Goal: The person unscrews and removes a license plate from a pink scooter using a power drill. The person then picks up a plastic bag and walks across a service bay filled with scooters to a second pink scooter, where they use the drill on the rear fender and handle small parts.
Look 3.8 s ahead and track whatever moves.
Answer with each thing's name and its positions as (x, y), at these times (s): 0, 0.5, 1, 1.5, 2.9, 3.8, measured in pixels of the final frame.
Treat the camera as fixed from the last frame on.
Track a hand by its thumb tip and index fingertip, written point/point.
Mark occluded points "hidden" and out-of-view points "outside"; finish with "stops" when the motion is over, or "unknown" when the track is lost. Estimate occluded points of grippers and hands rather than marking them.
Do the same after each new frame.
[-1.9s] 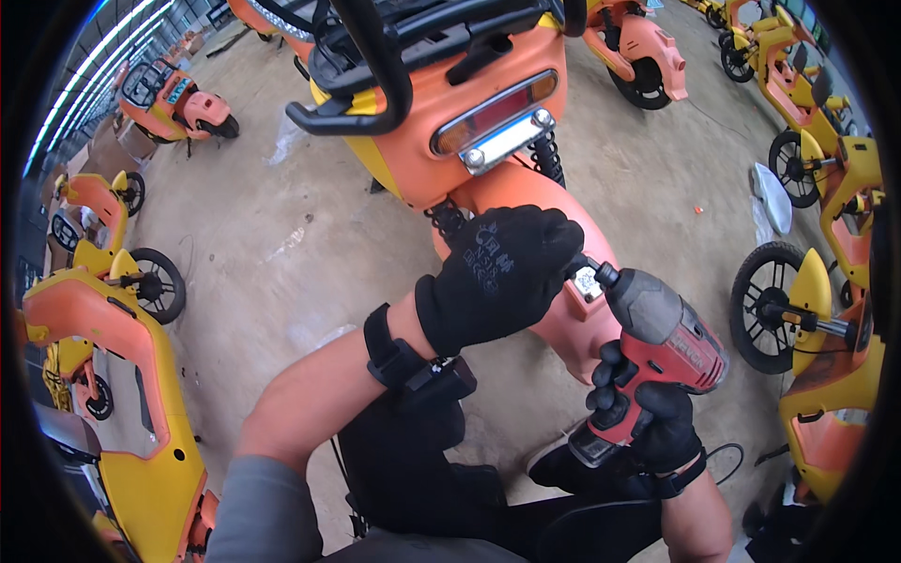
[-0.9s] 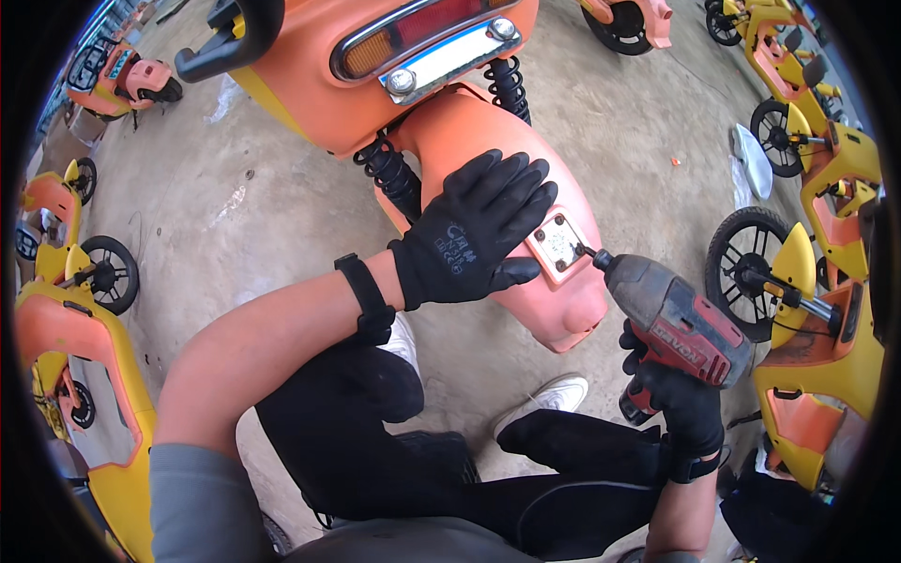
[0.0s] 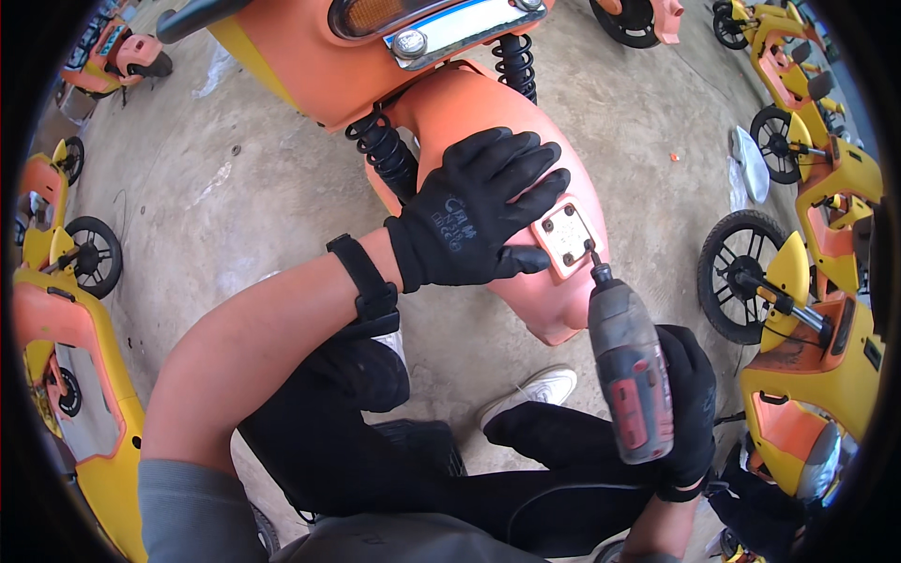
red and grey cordless drill: (629, 369) (634, 368) (650, 365) (660, 362) (684, 336) (700, 280)
right hand: (642, 375)/(652, 334) (637, 377)/(647, 334) (635, 386)/(650, 344) (636, 380)/(659, 345) (648, 382)/(657, 342) (676, 336)/(660, 296)

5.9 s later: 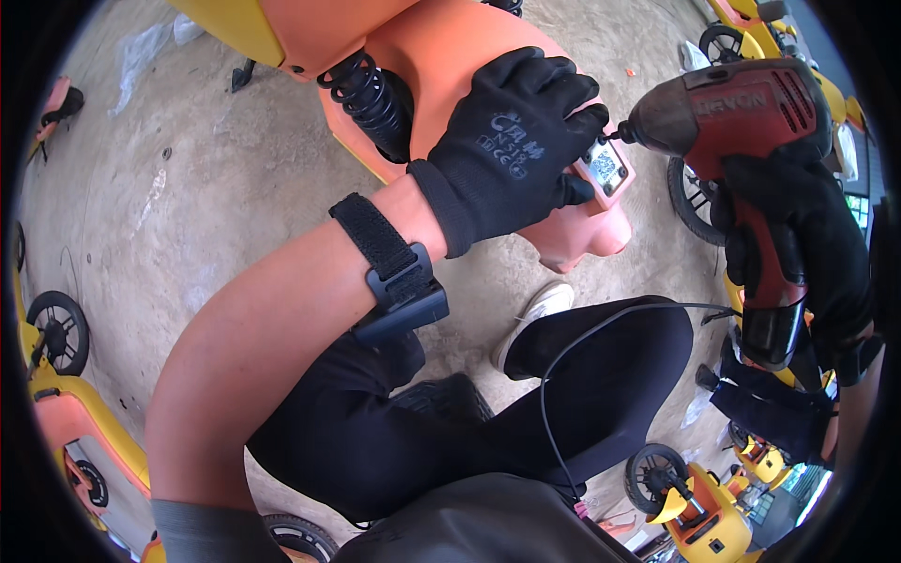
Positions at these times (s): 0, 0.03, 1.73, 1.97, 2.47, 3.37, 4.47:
red and grey cordless drill: (735, 127) (735, 124) (781, 190) (775, 234) (763, 227) (737, 225) (725, 254)
left hand: (582, 181)/(602, 121) (582, 180)/(598, 123) (584, 153)/(605, 121) (574, 136)/(592, 123) (591, 92)/(590, 75) (242, 345)/(234, 325) (285, 169)/(304, 150)
right hand: (738, 170)/(728, 176) (736, 168)/(726, 174) (794, 245)/(763, 213) (772, 268)/(743, 236) (759, 259)/(730, 240) (739, 241)/(716, 216) (719, 315)/(681, 256)

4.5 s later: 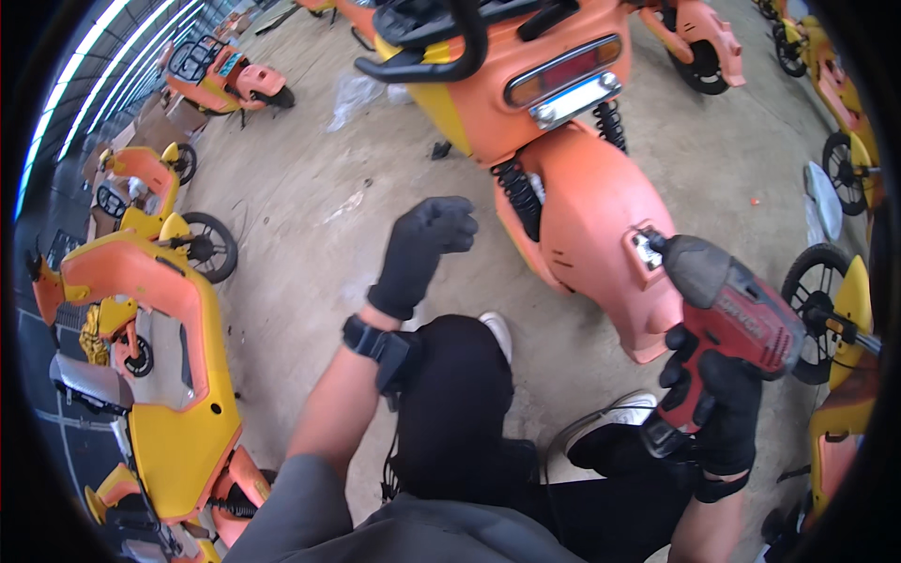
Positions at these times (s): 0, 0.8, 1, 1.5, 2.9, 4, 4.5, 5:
red and grey cordless drill: (726, 310) (648, 327) (667, 330) (690, 327) (680, 322) (646, 366) (671, 349) (678, 328)
left hand: (454, 211)/(467, 208) (539, 235)/(539, 239) (543, 232)/(535, 233) (543, 230)/(555, 198) (559, 241)/(558, 218) (555, 238)/(555, 262) (565, 252)/(584, 255) (562, 261)/(580, 240)
right hand: (711, 357)/(696, 318) (624, 394)/(588, 335) (633, 404)/(595, 347) (661, 399)/(631, 339) (654, 382)/(624, 339) (609, 411)/(609, 371) (624, 414)/(614, 361) (658, 392)/(624, 347)

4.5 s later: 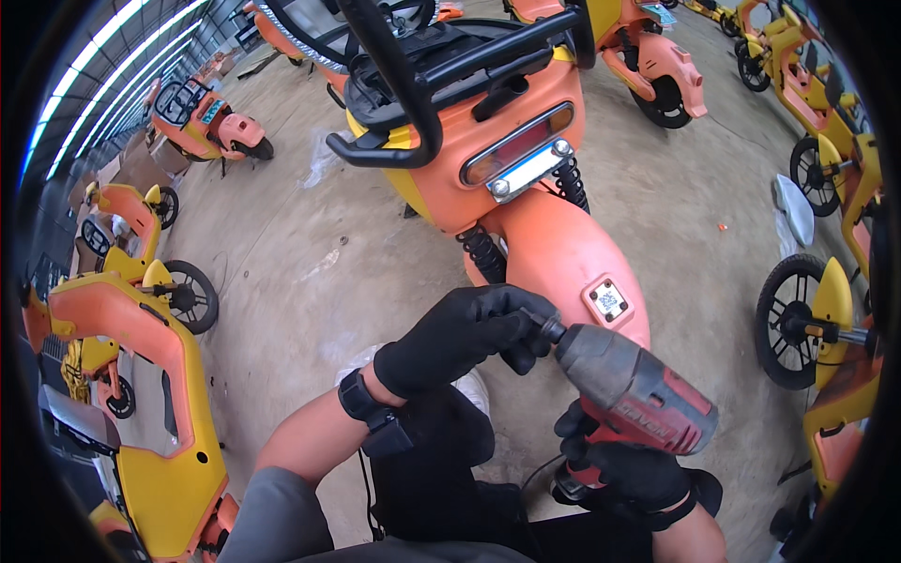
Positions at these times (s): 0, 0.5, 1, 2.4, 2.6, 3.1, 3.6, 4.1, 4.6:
red and grey cordless drill: (636, 394) (642, 374) (639, 374) (641, 371) (640, 375) (647, 370) (644, 388) (662, 374) (712, 335)
left hand: (528, 317)/(549, 315) (527, 323)/(544, 301) (519, 307)/(532, 295) (518, 294)/(550, 305) (517, 302)/(546, 313) (539, 323)/(559, 313) (531, 328)/(554, 313) (519, 303)/(534, 292) (555, 277)/(563, 244)
right hand: (592, 456)/(583, 408) (623, 434)/(592, 395) (629, 434)/(589, 400) (645, 425)/(597, 392) (639, 432)/(595, 395) (651, 426)/(602, 401) (615, 443)/(594, 401) (621, 437)/(610, 389) (692, 390)/(701, 348)

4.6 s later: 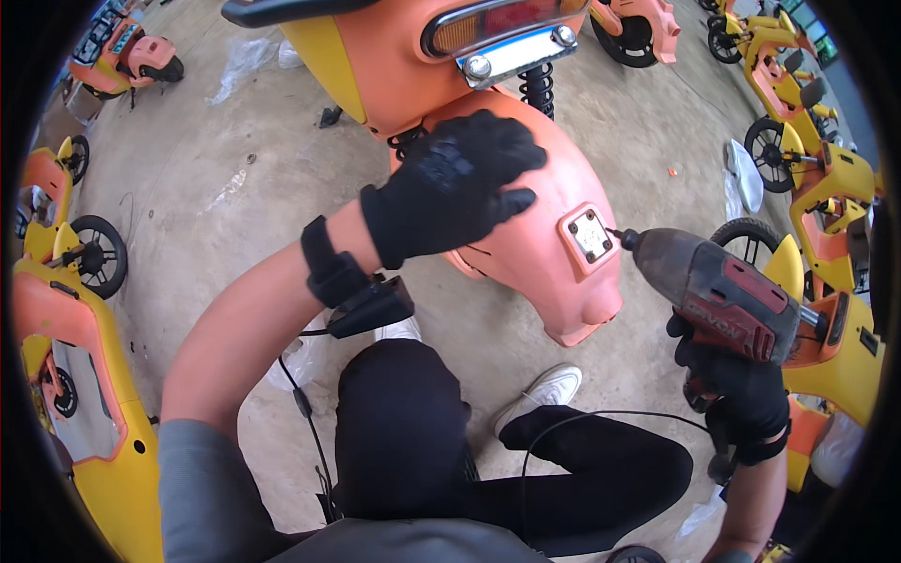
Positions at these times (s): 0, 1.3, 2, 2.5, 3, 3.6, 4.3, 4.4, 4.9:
red and grey cordless drill: (712, 296) (708, 307) (696, 280) (715, 282) (711, 262) (707, 259) (722, 277) (724, 283) (674, 282)
left hand: (525, 199)/(541, 158) (563, 241)/(590, 187) (556, 242)/(582, 187) (565, 242)/(597, 189) (560, 244)/(592, 195) (562, 246)/(595, 195) (575, 264)/(607, 200) (581, 260)/(608, 209) (501, 227)/(527, 228)
right hand: (691, 355)/(696, 306) (699, 372)/(706, 301) (732, 306)/(714, 233) (733, 345)/(704, 281) (736, 312)/(708, 281) (730, 314)/(697, 266) (723, 346)/(719, 267) (714, 349)/(711, 277) (640, 348)/(637, 301)

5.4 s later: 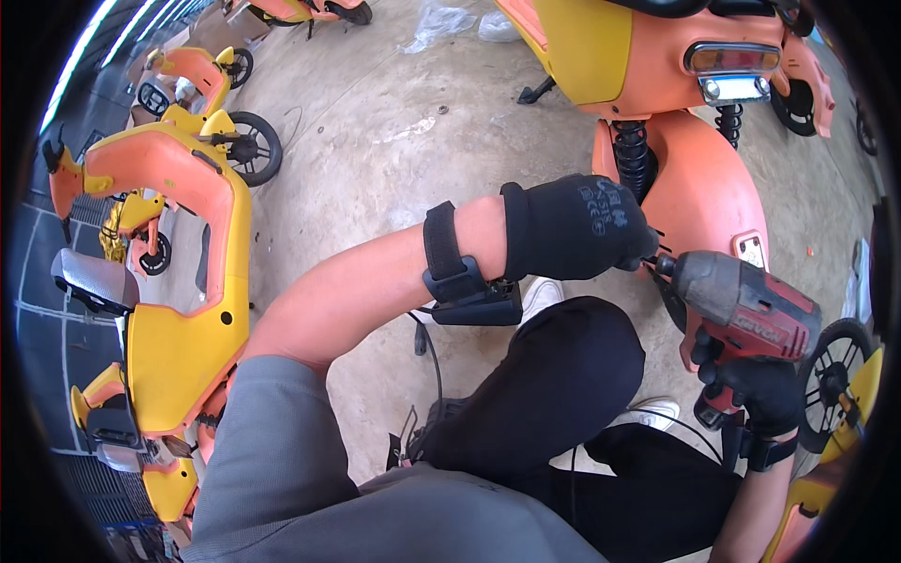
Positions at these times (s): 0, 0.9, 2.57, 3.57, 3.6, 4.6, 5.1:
red and grey cordless drill: (743, 307) (768, 296) (801, 318) (820, 338) (821, 338) (822, 343) (827, 323)
left hand: (627, 251)/(633, 249) (433, 266)/(421, 270) (702, 201)/(712, 177) unknown
right hand: (723, 372)/(713, 326) (749, 348)/(736, 314) (776, 358)/(780, 325) (805, 383)/(816, 338) (806, 383)/(817, 336) (824, 382)/(837, 314) (830, 382)/(841, 298)

